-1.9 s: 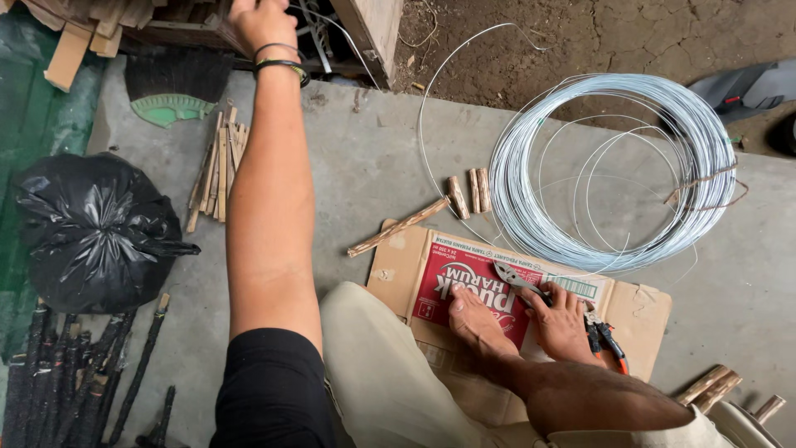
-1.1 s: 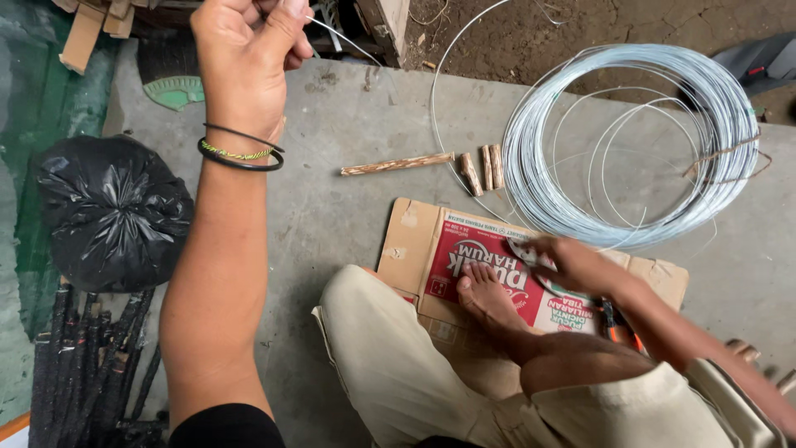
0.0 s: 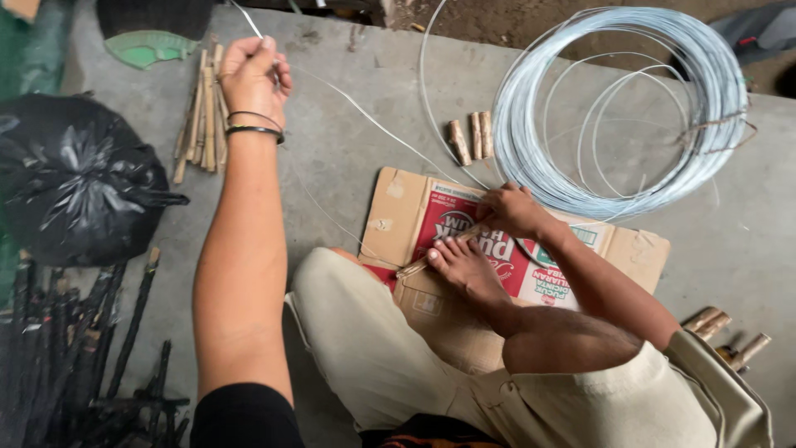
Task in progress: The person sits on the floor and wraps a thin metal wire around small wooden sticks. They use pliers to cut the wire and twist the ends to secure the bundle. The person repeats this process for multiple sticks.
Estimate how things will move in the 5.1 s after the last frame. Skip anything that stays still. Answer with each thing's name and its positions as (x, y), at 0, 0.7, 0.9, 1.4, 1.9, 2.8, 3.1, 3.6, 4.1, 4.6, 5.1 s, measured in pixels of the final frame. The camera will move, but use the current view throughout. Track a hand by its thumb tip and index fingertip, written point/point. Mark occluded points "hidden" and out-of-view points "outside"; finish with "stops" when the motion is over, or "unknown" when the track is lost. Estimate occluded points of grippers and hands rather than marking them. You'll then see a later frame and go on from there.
long wooden stick: (440, 250) (452, 252) (454, 250) (455, 252) (430, 232) (422, 231) (423, 234) (432, 256) (433, 245) stops
thin wire hanger with hook: (296, 70) (284, 75) (282, 75) (319, 110) (312, 76) (303, 74) (306, 76) (348, 86) (354, 71) (343, 36) (334, 42)
left hand: (269, 39)/(266, 45) (251, 42)/(249, 50) (245, 44)/(244, 53) (327, 157)/(313, 152) (478, 220)/(475, 197) (480, 223)/(477, 199) (480, 227)/(477, 204) (490, 238)/(480, 232) (368, 102)/(339, 93) (336, 6)/(340, 19) outside/(321, 9)
right hand: (487, 232)/(484, 220) (520, 204)/(516, 197) (509, 216)/(504, 205) (504, 226)/(495, 204) (499, 234)/(501, 213) (519, 260)/(518, 241) (516, 250)/(516, 232) (504, 182)/(506, 167) (466, 195)/(460, 174) (464, 183)/(457, 181) (407, 124)/(407, 129)

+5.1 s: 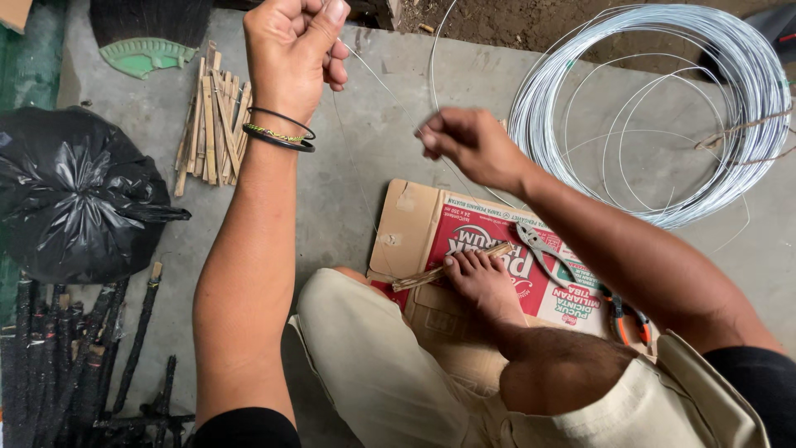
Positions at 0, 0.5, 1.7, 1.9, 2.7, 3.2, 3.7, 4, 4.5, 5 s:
short wooden stick with knot: (477, 164) (477, 164) (477, 164) (477, 164) (470, 142) (415, 105) (397, 100) (396, 98) (398, 97) (387, 98)
left hand: outside/(339, 18) (340, 8)/(345, 24) (340, 33)/(344, 29) (340, 34)/(342, 30) (339, 48)/(347, 31) (338, 58)/(350, 32) (346, 75)/(355, 34) (348, 76)/(359, 36) (395, 112)/(378, 45) (377, 109)/(363, 40)
right hand: (426, 139)/(425, 144) (399, 118)/(403, 125) (414, 121)/(412, 127) (410, 111)/(409, 116) (470, 157)/(479, 133) (427, 120)/(415, 96) (402, 108)/(405, 80) (404, 107)/(405, 67) (399, 112)/(395, 58) (421, 84)/(404, 58)

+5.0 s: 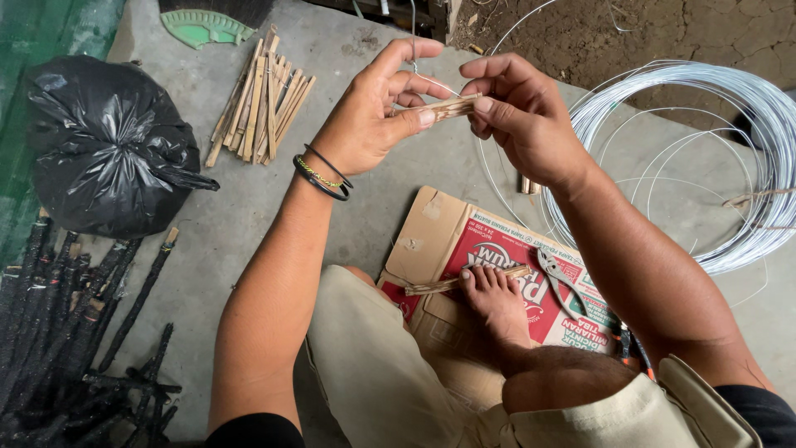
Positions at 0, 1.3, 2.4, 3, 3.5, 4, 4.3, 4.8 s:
thin wire hanger with hook: (415, 68) (430, 68) (434, 65) stops
short wooden stick with knot: (444, 109) (447, 117) (454, 109) (454, 106) (456, 109) stops
left hand: (433, 118)/(436, 51) (458, 135)/(456, 78) (457, 113)/(457, 86) (458, 108)/(451, 86) (458, 115)/(456, 87) (471, 113)/(467, 90) (481, 105)/(463, 92) (483, 99)/(463, 99)
right hand: (480, 103)/(469, 75) (470, 115)/(480, 80) (487, 104)/(496, 100) (489, 102)/(494, 95) (490, 104)/(496, 94) (494, 105)/(507, 86) (490, 106)/(510, 88) (489, 107)/(502, 98)

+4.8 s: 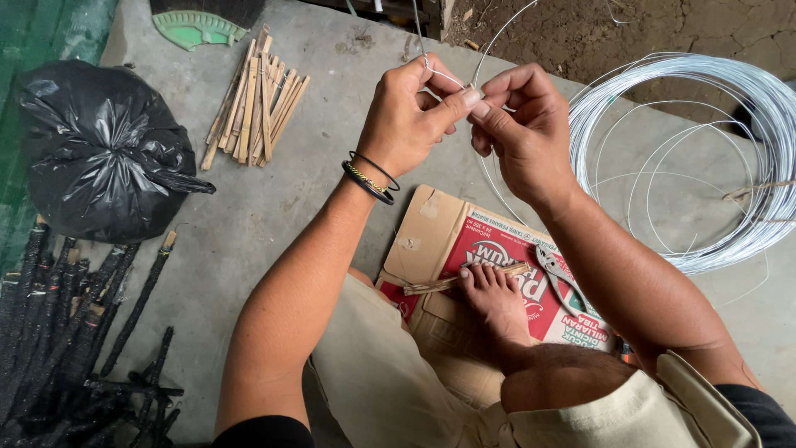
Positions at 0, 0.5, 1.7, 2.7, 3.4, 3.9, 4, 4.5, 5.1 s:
thin wire hanger with hook: (428, 65) (422, 62) (440, 82) (473, 133) (445, 113) (444, 104) (446, 103) (452, 113) (462, 109)
short wooden stick with knot: (453, 109) (446, 117) (447, 137) (453, 157) (462, 147) (459, 153) (461, 153) (470, 161) (468, 161)
left hand: (474, 95)/(455, 96) (468, 95)/(451, 98) (473, 127)/(454, 127) (470, 162)/(454, 153) (477, 148)/(475, 136) (480, 140)/(478, 135) (480, 141)/(479, 138) (490, 154)/(486, 151) (482, 133)/(481, 145)
right hand: (481, 104)/(494, 94) (492, 121)/(490, 124) (477, 135)/(481, 139) (483, 159)/(480, 159) (492, 156)/(493, 157) (493, 163)/(494, 167) (493, 163)/(494, 167) (493, 167)/(497, 168) (494, 171)/(494, 170)

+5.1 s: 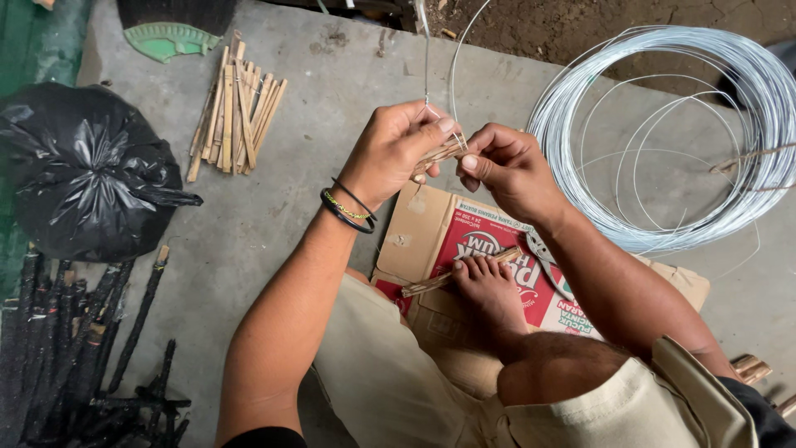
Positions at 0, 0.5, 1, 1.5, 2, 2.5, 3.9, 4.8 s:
thin wire hanger with hook: (428, 102) (441, 102) (435, 103) (439, 101) (441, 104) (437, 106) (434, 113) (447, 107)
left hand: (448, 125)/(450, 136) (450, 114)/(438, 119) (442, 110)/(431, 123) (442, 107)/(432, 117) (445, 109)/(435, 119) (443, 109)/(433, 124) (436, 114)/(429, 122) (436, 137)/(438, 121)
right hand: (468, 161)/(468, 160) (460, 160)/(458, 134) (462, 164)/(461, 137) (462, 166)/(460, 142) (459, 162)/(460, 141) (455, 171)/(457, 146) (452, 179)/(449, 160) (459, 166)/(466, 154)

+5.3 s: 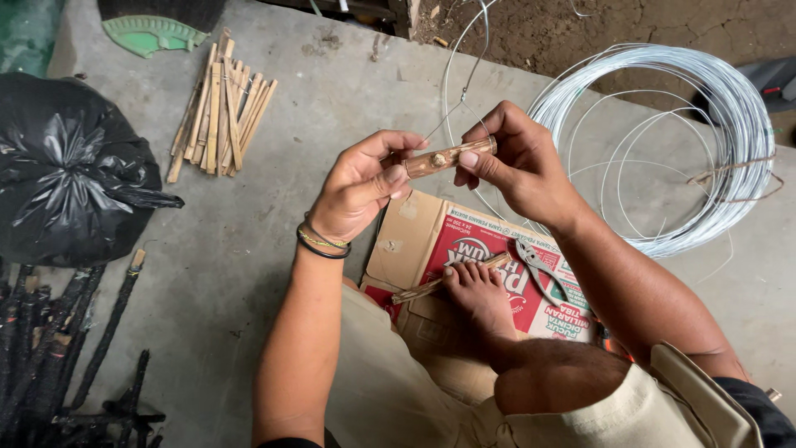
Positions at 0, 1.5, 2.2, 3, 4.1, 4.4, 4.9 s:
thin wire hanger with hook: (463, 98) (453, 105) (461, 108) (460, 118) (492, 140) (498, 142) (499, 145)
left hand: (400, 169)/(417, 147) (404, 153)/(408, 142) (409, 156)/(409, 143) (410, 162)/(404, 151) (437, 177)/(428, 165) (439, 178)/(429, 164) (441, 181)/(433, 168)
right hand: (468, 156)/(476, 146) (472, 147)/(483, 144) (455, 171)/(451, 116) (449, 173)/(444, 133) (457, 171)/(451, 165) (457, 166)/(461, 169) (458, 172)/(466, 173)

